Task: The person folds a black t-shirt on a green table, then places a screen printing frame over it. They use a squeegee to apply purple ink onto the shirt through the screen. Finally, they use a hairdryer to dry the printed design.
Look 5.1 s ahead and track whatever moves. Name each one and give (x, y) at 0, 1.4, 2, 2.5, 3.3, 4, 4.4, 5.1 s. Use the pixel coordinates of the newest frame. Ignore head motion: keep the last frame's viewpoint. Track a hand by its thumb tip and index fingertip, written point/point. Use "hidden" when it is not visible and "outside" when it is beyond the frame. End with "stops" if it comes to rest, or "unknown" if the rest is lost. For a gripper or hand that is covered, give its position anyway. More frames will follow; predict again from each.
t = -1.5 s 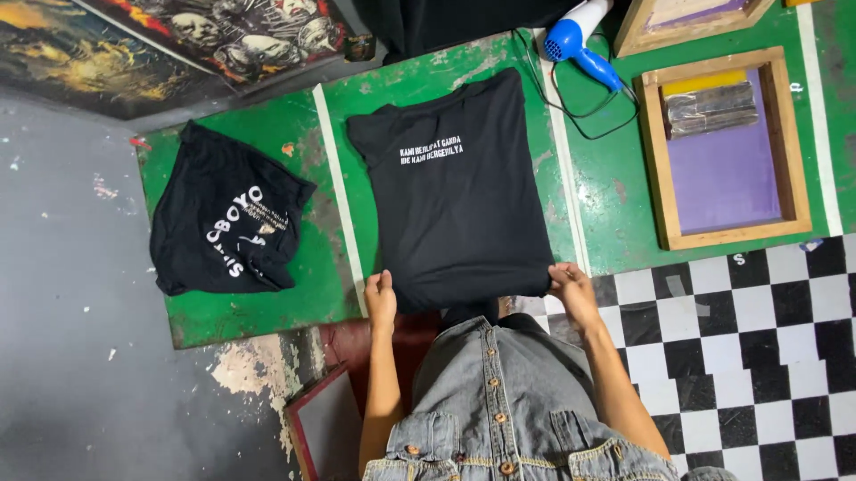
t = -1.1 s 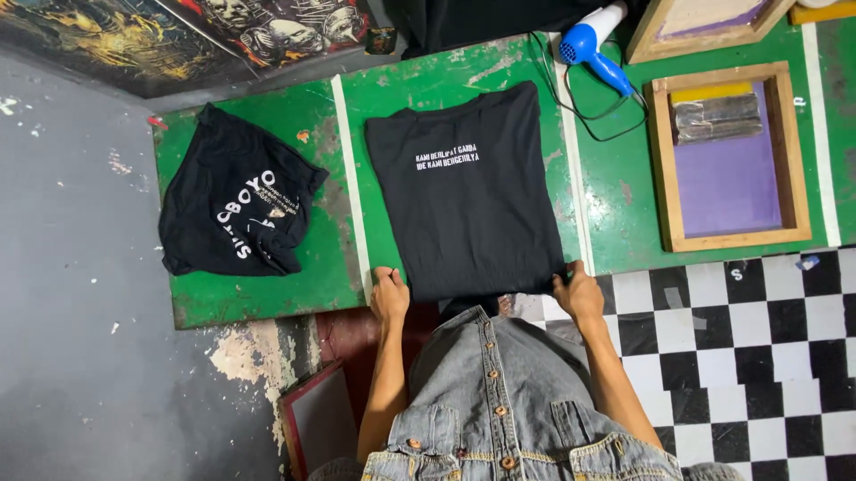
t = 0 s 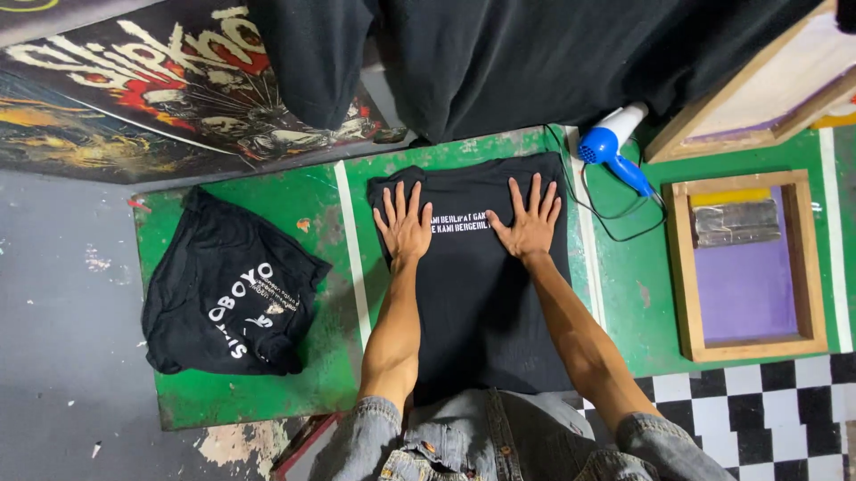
left hand: (428, 206)/(417, 184) (405, 374)/(402, 375) (414, 379)/(403, 375) (406, 360)/(403, 359) (411, 330)/(394, 316) (431, 267)/(414, 244) (442, 269)/(421, 246) (449, 232)/(430, 209)
right hand: (486, 214)/(512, 180) (583, 347)/(587, 344) (569, 350)/(584, 349) (565, 318)/(569, 319) (552, 309)/(572, 295) (500, 269)/(524, 235) (495, 259)/(520, 229) (485, 225)/(498, 193)

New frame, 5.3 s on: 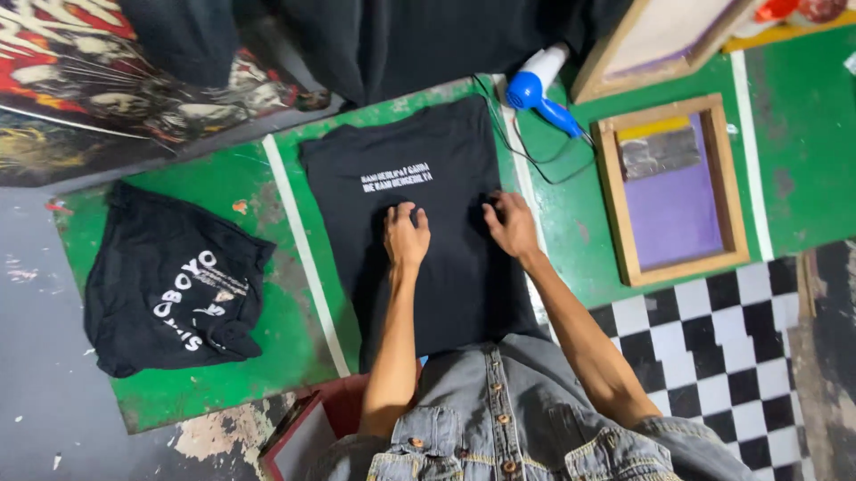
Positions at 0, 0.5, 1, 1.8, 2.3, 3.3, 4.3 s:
wooden screen printing frame with purple mesh: (670, 190) (670, 190) (670, 190) (668, 211) (676, 221) (422, 262) (417, 252)
left hand: (421, 211)/(414, 207) (549, 250)/(545, 250) (639, 230)/(632, 228) (624, 230)/(600, 214) (627, 243)/(596, 230) (379, 277)/(359, 265) (381, 269)/(348, 243)
right hand: (480, 206)/(492, 204) (645, 246)/(643, 244) (739, 217)/(745, 210) (728, 218)/(738, 191) (744, 226)/(758, 196) (472, 266)/(480, 243) (461, 256)/(479, 226)

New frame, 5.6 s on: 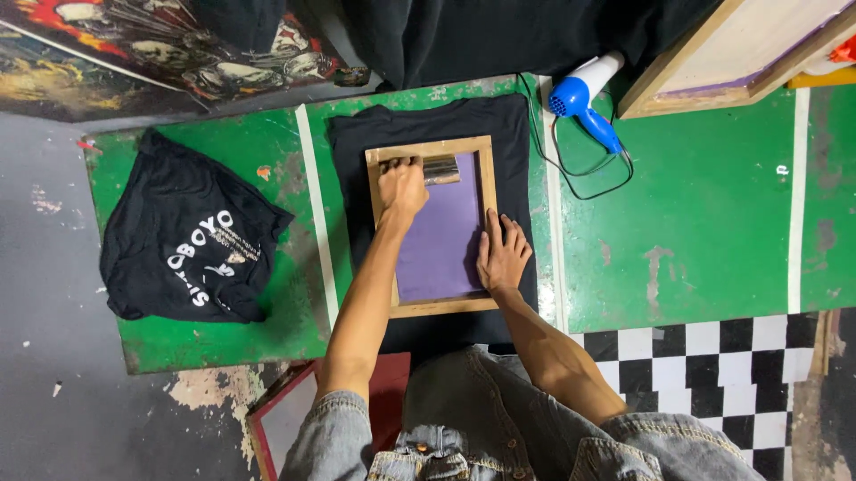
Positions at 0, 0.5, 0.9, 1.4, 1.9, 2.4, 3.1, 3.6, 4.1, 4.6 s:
squeegee with yellow blade: (424, 170) (433, 236) (441, 275) (429, 159) (433, 210) (441, 263) (428, 196) (440, 278) (425, 158) (434, 235)
left hand: (419, 182)/(418, 158) (426, 242)/(426, 228) (436, 289)/(433, 265) (430, 210)/(427, 185) (428, 216)/(429, 201) (440, 274)/(437, 257) (426, 210)/(424, 195) (442, 292)/(437, 280) (420, 175)/(421, 168) (430, 243)/(428, 226)

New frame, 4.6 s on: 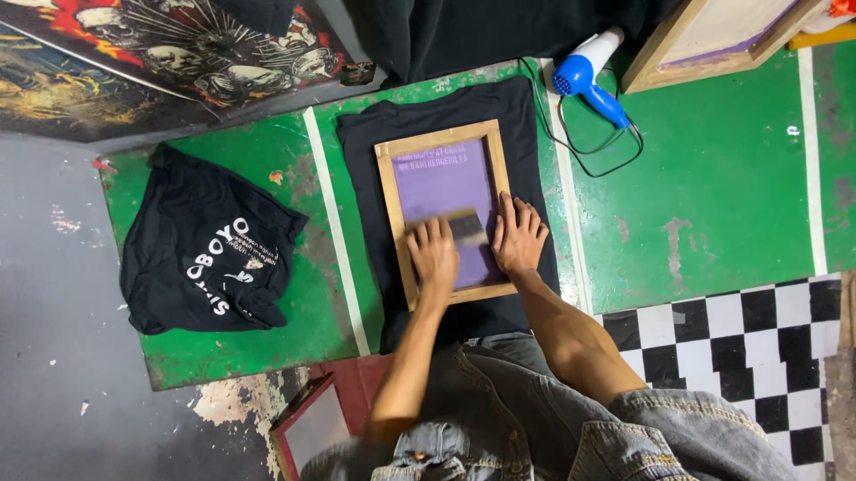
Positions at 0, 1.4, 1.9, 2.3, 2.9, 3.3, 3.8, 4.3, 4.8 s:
wooden screen printing frame with purple mesh: (445, 214) (445, 214) (446, 218) (446, 218) (444, 220) (443, 222) (447, 228) (447, 243) (448, 251)
squeegee with yellow blade: (445, 231) (450, 257) (451, 230) (442, 168) (438, 189) stops
left hand: (442, 238)/(440, 220) (448, 260)/(446, 244) (456, 241)/(450, 224) (437, 181)/(437, 158) (454, 277)/(441, 241) (448, 308)/(435, 287) (436, 313)/(437, 296) (430, 322)/(433, 302) (428, 324)/(431, 298)
right hand: (499, 219)/(504, 194) (498, 217)/(503, 191) (499, 221)/(504, 196) (498, 221)/(503, 196) (494, 223)/(499, 198) (480, 270)/(493, 228) (505, 304)/(500, 288) (498, 323)/(500, 300) (499, 315)/(517, 275)

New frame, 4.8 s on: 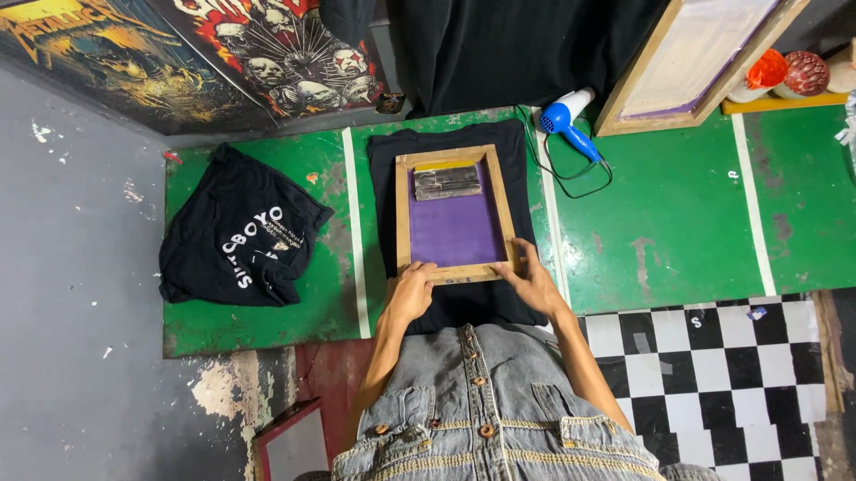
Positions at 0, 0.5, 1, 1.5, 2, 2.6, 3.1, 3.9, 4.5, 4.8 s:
squeegee with yellow blade: (447, 180) (447, 180) (447, 180) (447, 180) (450, 173) (451, 172) (456, 262) (453, 179) (458, 251) (458, 267)
left hand: (432, 284)/(437, 264) (430, 275)/(436, 260) (443, 294)/(436, 274) (446, 272)/(436, 259) (439, 211)/(450, 172) (451, 184)/(451, 166) (459, 266)/(455, 251) (455, 191)/(452, 191) (460, 255)/(455, 242) (465, 279)/(457, 268)
right hand: (495, 264)/(511, 237) (499, 248)/(518, 240) (499, 262)/(515, 259) (496, 234)/(511, 223) (510, 229)/(511, 220) stops

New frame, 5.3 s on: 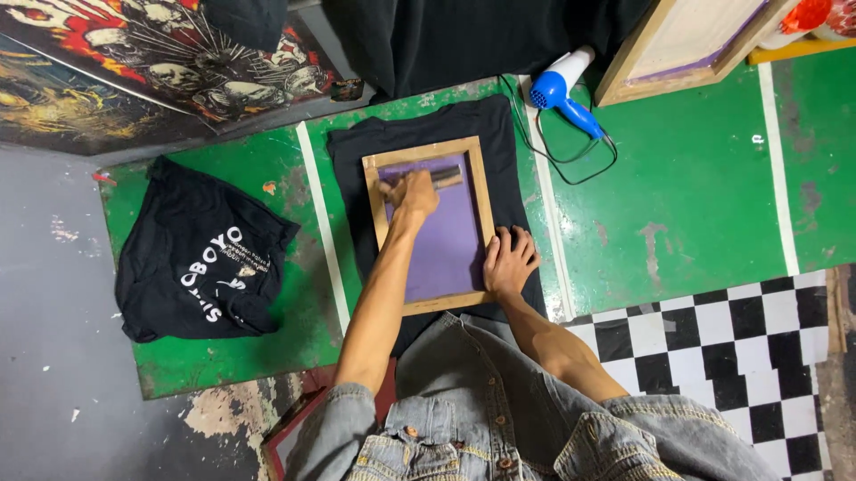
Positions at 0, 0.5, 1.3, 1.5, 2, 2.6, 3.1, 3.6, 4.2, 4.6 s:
squeegee with yellow blade: (423, 182) (439, 252) (428, 217) (425, 180) (432, 238) (438, 282) (421, 178) (422, 190) (437, 287) (419, 202)
left hand: (433, 194)/(426, 185) (437, 251)/(437, 237) (432, 222)/(432, 218) (428, 183)/(423, 172) (433, 237)/(431, 225) (443, 292)/(437, 274) (424, 189)/(420, 183) (423, 199)/(422, 185) (447, 299)/(436, 278) (421, 215)/(420, 205)

